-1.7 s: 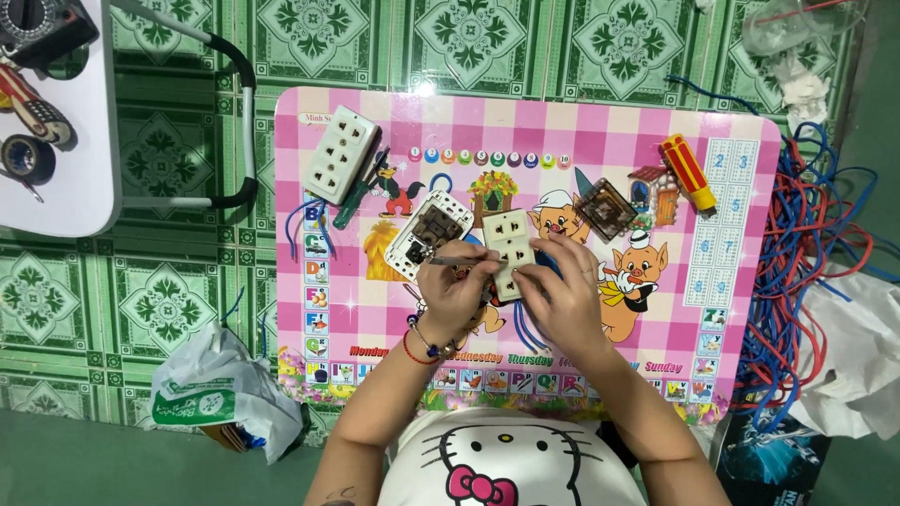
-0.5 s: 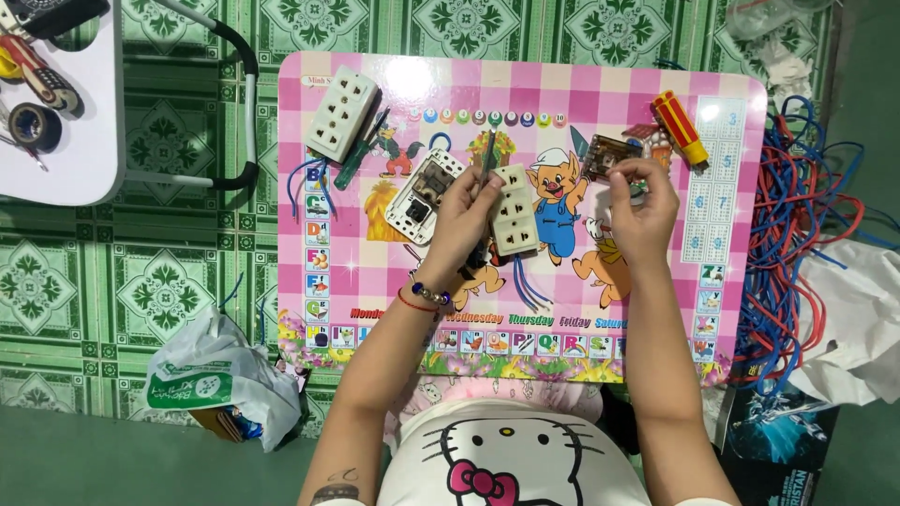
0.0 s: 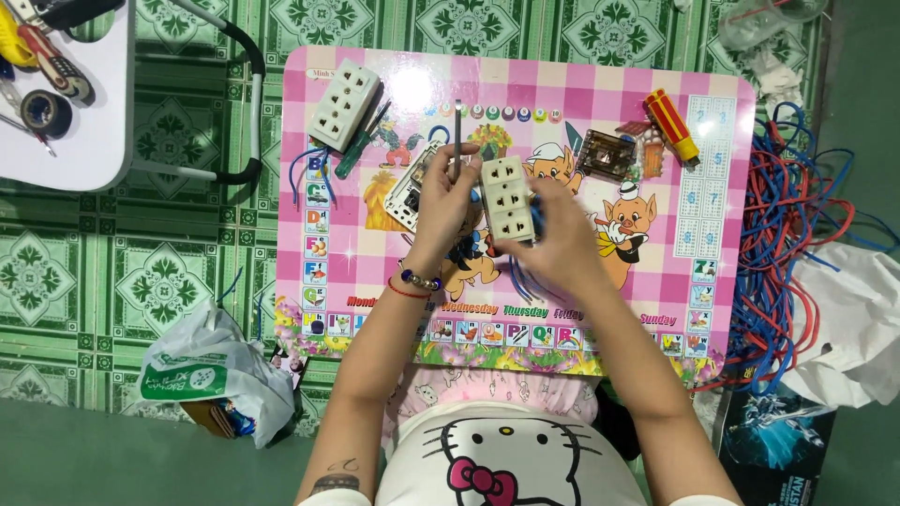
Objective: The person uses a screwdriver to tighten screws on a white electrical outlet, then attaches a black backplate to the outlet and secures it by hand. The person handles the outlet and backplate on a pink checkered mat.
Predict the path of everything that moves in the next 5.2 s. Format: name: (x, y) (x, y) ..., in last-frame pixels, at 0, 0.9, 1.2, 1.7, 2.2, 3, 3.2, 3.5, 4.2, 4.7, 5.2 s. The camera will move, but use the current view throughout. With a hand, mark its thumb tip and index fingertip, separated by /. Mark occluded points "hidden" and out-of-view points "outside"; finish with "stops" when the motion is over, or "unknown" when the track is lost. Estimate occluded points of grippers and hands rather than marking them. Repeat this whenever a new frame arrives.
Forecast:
cream three-socket outlet cover: (508, 200) (534, 191) (531, 191) (590, 179) (573, 179) (530, 192) (526, 190) (523, 192) (521, 194) (526, 190) (522, 203)
black outlet backplate with brass contacts and blue wires: (491, 214) (515, 193) (507, 193) (508, 186) (507, 189) (500, 177) (499, 177) (496, 184) (496, 180) (506, 182) (497, 196)
thin metal screwdriver: (457, 141) (505, 160) hidden hidden hidden hidden hidden hidden hidden hidden hidden
left hand: (478, 161)/(480, 151) (518, 179)/(520, 158) (510, 187)/(514, 157) (480, 164)/(519, 168) (482, 179)/(503, 163) (487, 172)/(517, 157) (491, 180)/(516, 163) (486, 190)/(511, 173) (485, 183)/(508, 171) (496, 181)/(516, 174) (525, 214)/(529, 186)
right hand: (501, 239)/(533, 182) (532, 226)/(558, 180) (532, 234)/(565, 199) (600, 224)/(609, 174) (595, 211)/(588, 166) (518, 239)/(545, 204) (517, 234)/(542, 201) (511, 237)/(538, 200) (515, 232)/(542, 224) (508, 235)/(540, 242) (522, 244)/(541, 246)

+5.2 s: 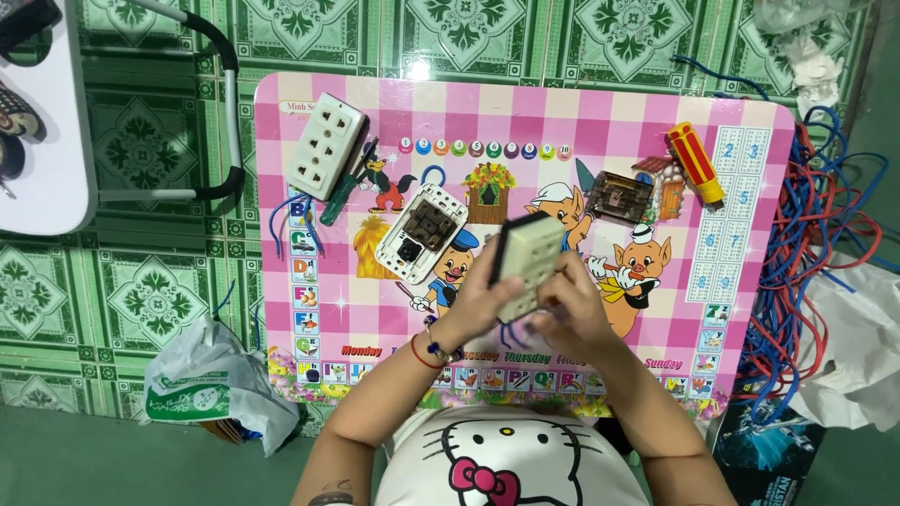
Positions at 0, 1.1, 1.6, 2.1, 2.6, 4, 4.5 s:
cream three-socket outlet cover: (530, 266) (523, 266) (524, 289) (544, 283) (601, 319) (549, 283) (537, 286)
black outlet backplate with brass contacts and blue wires: (502, 256) (499, 237) (501, 253) (525, 272) (507, 278) stops
thin metal screwdriver: hidden (466, 231) (466, 249) (509, 249) (494, 234) (505, 244) (515, 244)
left hand: (533, 284)/(538, 246) (499, 246)/(483, 219) (501, 281)/(495, 235) (538, 292)/(532, 243) (477, 268)/(520, 223) (499, 290)/(520, 230) (508, 297)/(526, 240)
right hand: (529, 313)/(549, 307) (529, 304)/(546, 283) (526, 330)/(537, 308) (521, 312)/(542, 273) (598, 334)/(571, 264) (534, 317)/(554, 267) (517, 324)/(551, 272)

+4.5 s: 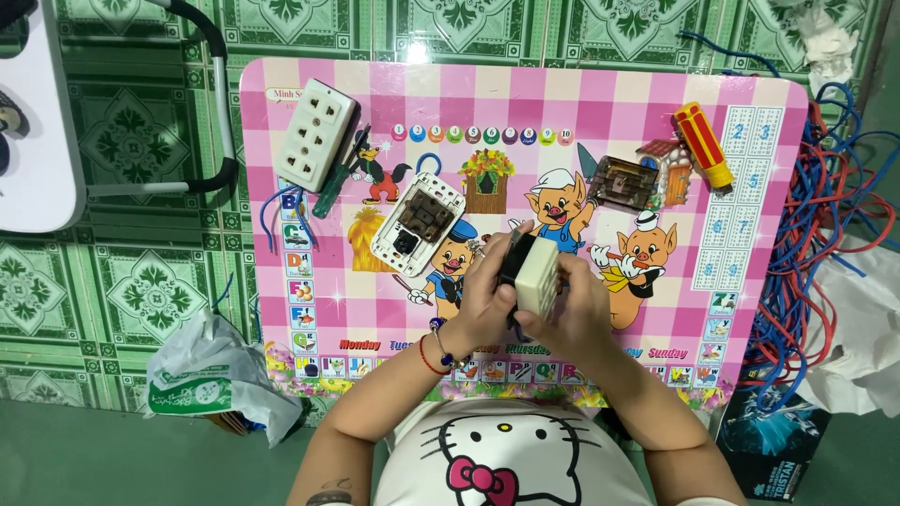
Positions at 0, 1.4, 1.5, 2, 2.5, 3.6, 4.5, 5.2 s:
cream three-socket outlet cover: (537, 278) (532, 280) (529, 283) (513, 297) (516, 293) (539, 342) (537, 338) (546, 286)
black outlet backplate with brass contacts and blue wires: (512, 270) (504, 273) (502, 270) (512, 250) (511, 245) (503, 272) (509, 268) (499, 279)
thin metal screwdriver: (513, 236) (519, 223) (520, 224) (519, 231) (514, 226) (496, 219) stops
left hand: (507, 292)/(526, 231) (506, 278)/(541, 232) (528, 290)/(544, 238) (487, 283)/(538, 245) (502, 273)/(527, 240) (459, 244)/(521, 225) (473, 244)/(530, 225) (470, 226)/(532, 231)
right hand: (517, 318)/(551, 263) (512, 310)/(556, 256) (507, 317)/(558, 259) (515, 320)/(538, 256) (527, 315)/(540, 252) (545, 362)/(541, 256) (542, 356)/(524, 267) (525, 308)/(554, 243)

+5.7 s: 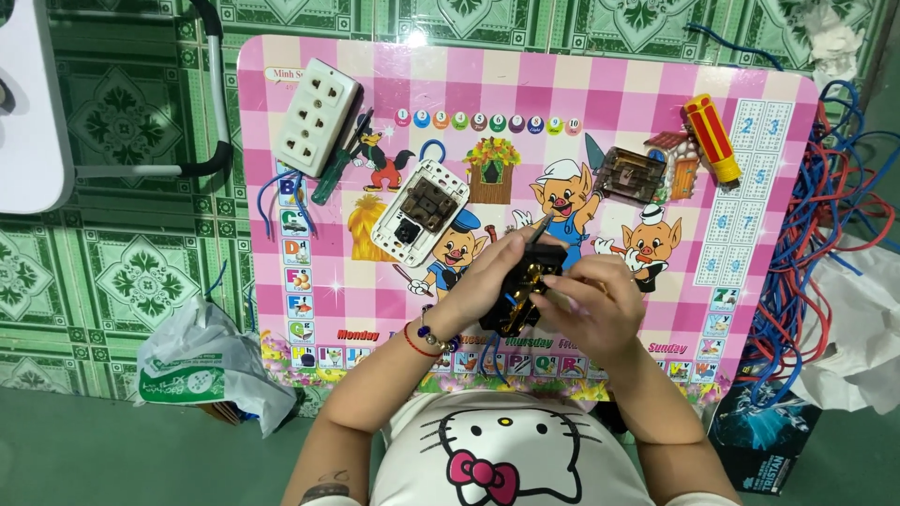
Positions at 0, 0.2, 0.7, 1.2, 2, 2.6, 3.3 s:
left hand: (517, 235)/(558, 247) (523, 239)/(563, 245) (538, 238)/(558, 227) (527, 240)/(567, 246) (521, 236)/(560, 249) stops
right hand: (538, 290)/(549, 275) (549, 279)/(551, 275) (559, 268)/(557, 265) (550, 265)/(550, 264) stops

